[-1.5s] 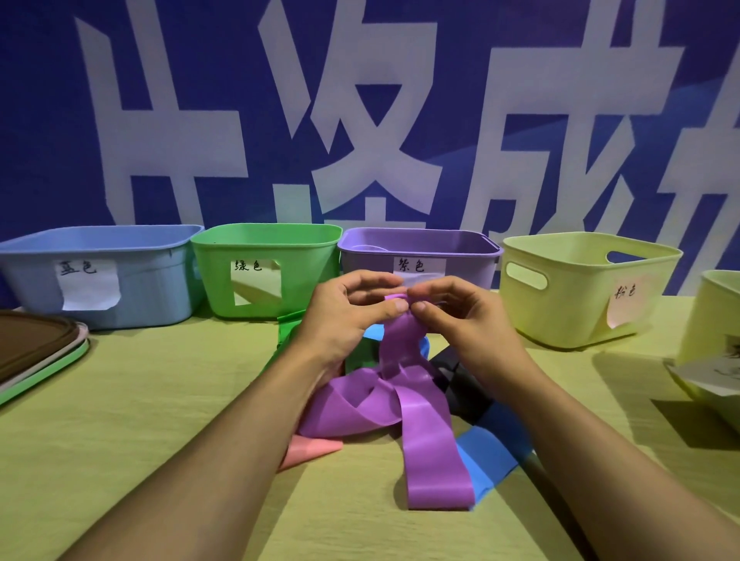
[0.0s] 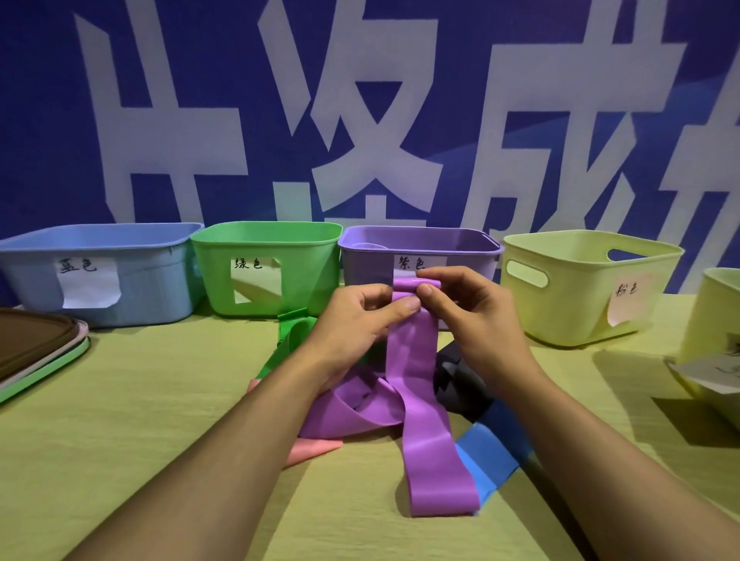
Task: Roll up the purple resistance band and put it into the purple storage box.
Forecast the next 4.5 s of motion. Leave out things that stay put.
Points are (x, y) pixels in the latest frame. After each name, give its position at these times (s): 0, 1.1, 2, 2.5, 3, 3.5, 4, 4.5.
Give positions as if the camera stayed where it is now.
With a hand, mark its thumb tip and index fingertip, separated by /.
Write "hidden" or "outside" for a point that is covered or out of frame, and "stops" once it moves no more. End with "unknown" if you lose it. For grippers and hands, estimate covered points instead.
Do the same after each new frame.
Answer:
left hand: (413, 306)/(423, 298) (407, 281)/(417, 291) (408, 301)/(413, 288) (403, 284)/(412, 294) (403, 294)/(408, 297) (402, 305)/(402, 296) (407, 309)/(406, 295) (408, 308)/(405, 293)
right hand: (421, 287)/(418, 274) (432, 275)/(415, 272) (423, 280)/(415, 308) (421, 282)/(414, 300) (420, 289)/(415, 297) (417, 298)/(415, 296) (422, 282)/(412, 311) (420, 292)/(413, 303)

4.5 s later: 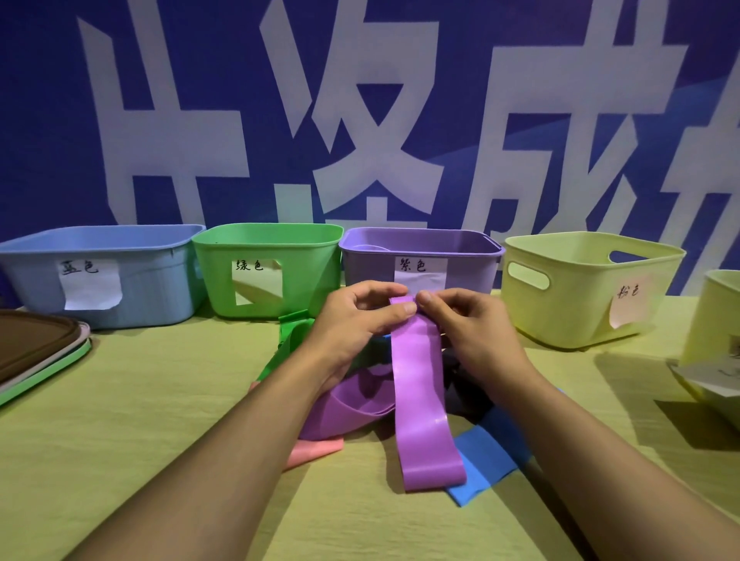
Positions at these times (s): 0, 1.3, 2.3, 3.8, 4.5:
purple resistance band: (420, 387) (416, 374) (407, 355) (419, 337) (409, 330)
left hand: (409, 310)/(406, 294) (408, 307)/(407, 301) (408, 272)/(417, 302) (415, 306)/(413, 291) (407, 271)/(423, 303)
right hand: (421, 294)/(414, 304) (421, 290)/(410, 309) (418, 292)/(410, 288) (422, 289)/(412, 290) (424, 280)/(405, 287)

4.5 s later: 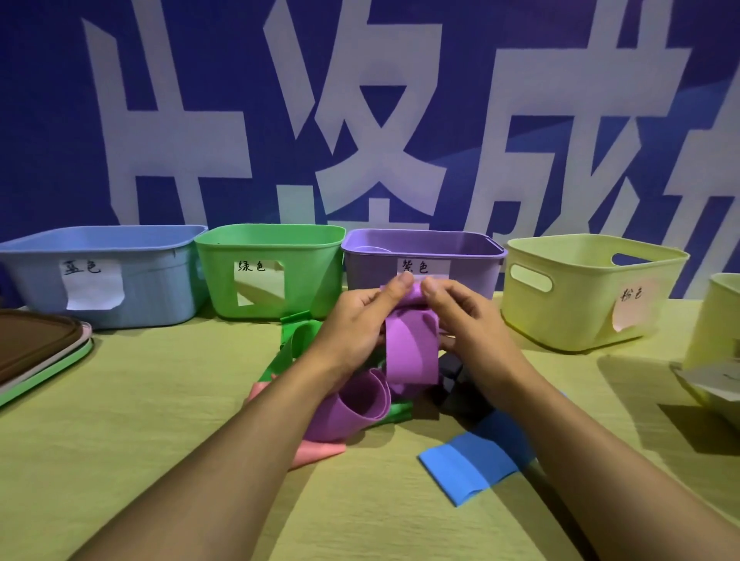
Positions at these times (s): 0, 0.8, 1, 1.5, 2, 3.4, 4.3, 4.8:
purple resistance band: (412, 332) (419, 319) (413, 313) (411, 307) (412, 315) (413, 305) (413, 301) (410, 307)
left hand: (410, 273)/(425, 305) (416, 306)/(414, 298) (416, 292)/(417, 290) (405, 278)/(414, 307) (407, 279)/(420, 314) (415, 311)/(425, 288) (410, 307)/(417, 297) (414, 320)/(415, 295)
right hand: (427, 282)/(407, 289) (425, 288)/(418, 300) (425, 290)/(415, 289) (427, 287)/(415, 282) (422, 287)/(407, 300) (428, 288)/(410, 301) (418, 310)/(418, 292) (428, 294)/(423, 291)

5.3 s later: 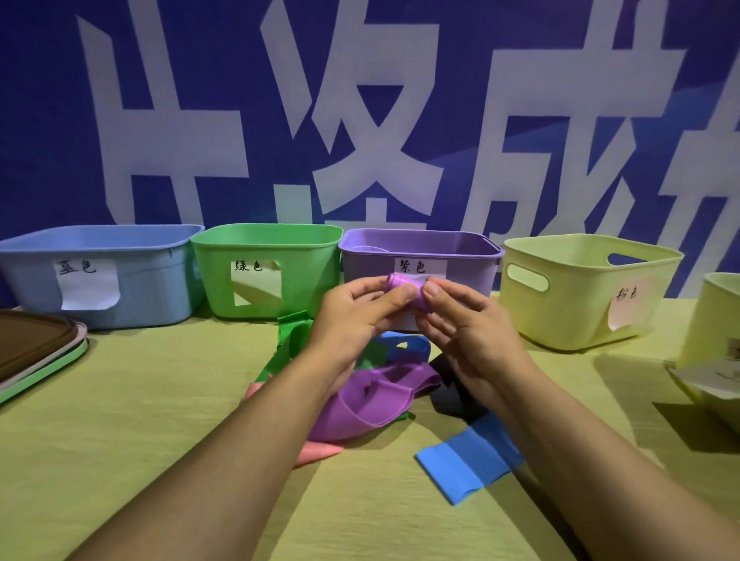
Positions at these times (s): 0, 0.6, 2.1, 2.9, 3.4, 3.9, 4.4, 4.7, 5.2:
purple resistance band: (407, 288) (393, 279) hidden hidden hidden hidden hidden hidden hidden
purple resistance band: (368, 400) (368, 400) (368, 400) (388, 351) (443, 270) (471, 242) (424, 194) (423, 212) (441, 353)
left hand: (409, 295)/(407, 286) (391, 280)/(386, 268) (408, 292)/(407, 292) (416, 293)/(420, 310) (425, 175)/(437, 166) (467, 50)/(474, 24) outside outside (446, 172)/(445, 134)
right hand: (426, 289)/(423, 281) (421, 287)/(417, 286) (399, 327)/(414, 339) (415, 287)/(413, 287) (445, 169)/(441, 171) (481, 78)/(456, 98) (434, 127)/(421, 131) (408, 299)/(404, 295) (431, 452)/(428, 442)

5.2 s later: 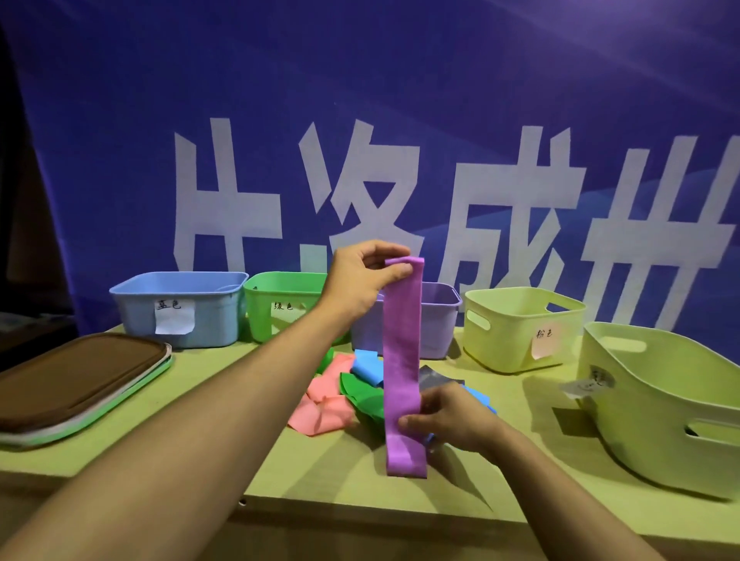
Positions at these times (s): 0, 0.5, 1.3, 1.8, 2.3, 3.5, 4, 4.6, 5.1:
purple resistance band: (402, 365) (403, 381) (402, 406) (403, 406) (404, 407) (404, 409) (404, 408) (408, 406) (408, 401)
left hand: (406, 272)/(406, 254) (411, 304)/(411, 286) (401, 331)/(400, 315) (395, 327)/(395, 321) (396, 334)/(394, 322) (395, 323)/(396, 342) (400, 333)/(399, 336) (399, 340)/(397, 332) (398, 332)/(400, 331)
right hand: (398, 422)/(398, 419) (431, 336)/(428, 340) (409, 322)/(406, 324) (407, 326)/(407, 323) (406, 330)/(406, 321) (403, 333)/(399, 325) (412, 317)/(410, 346) (404, 324)/(401, 340) (403, 333)/(399, 334)

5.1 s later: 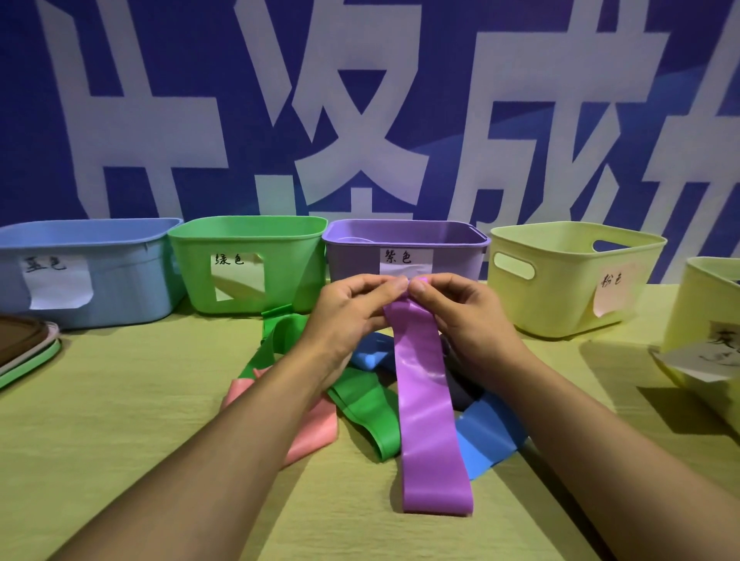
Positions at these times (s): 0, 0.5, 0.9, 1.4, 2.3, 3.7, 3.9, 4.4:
purple resistance band: (424, 393) (423, 393) (422, 389) (426, 389) (421, 381) (408, 344) (411, 347) (414, 339)
left hand: (403, 286)/(406, 285) (411, 307)/(409, 294) (409, 305)/(405, 289) (399, 285)/(404, 293) (408, 301)/(399, 285) (407, 275)/(412, 281) (409, 285)/(412, 287) (414, 297)/(408, 276)
right hand: (412, 287)/(405, 289) (413, 288)/(410, 286) (415, 292)/(408, 278) (409, 300)/(406, 281) (412, 282)/(402, 304) (434, 258)/(409, 289) (433, 260)/(421, 296) (422, 270)/(415, 288)

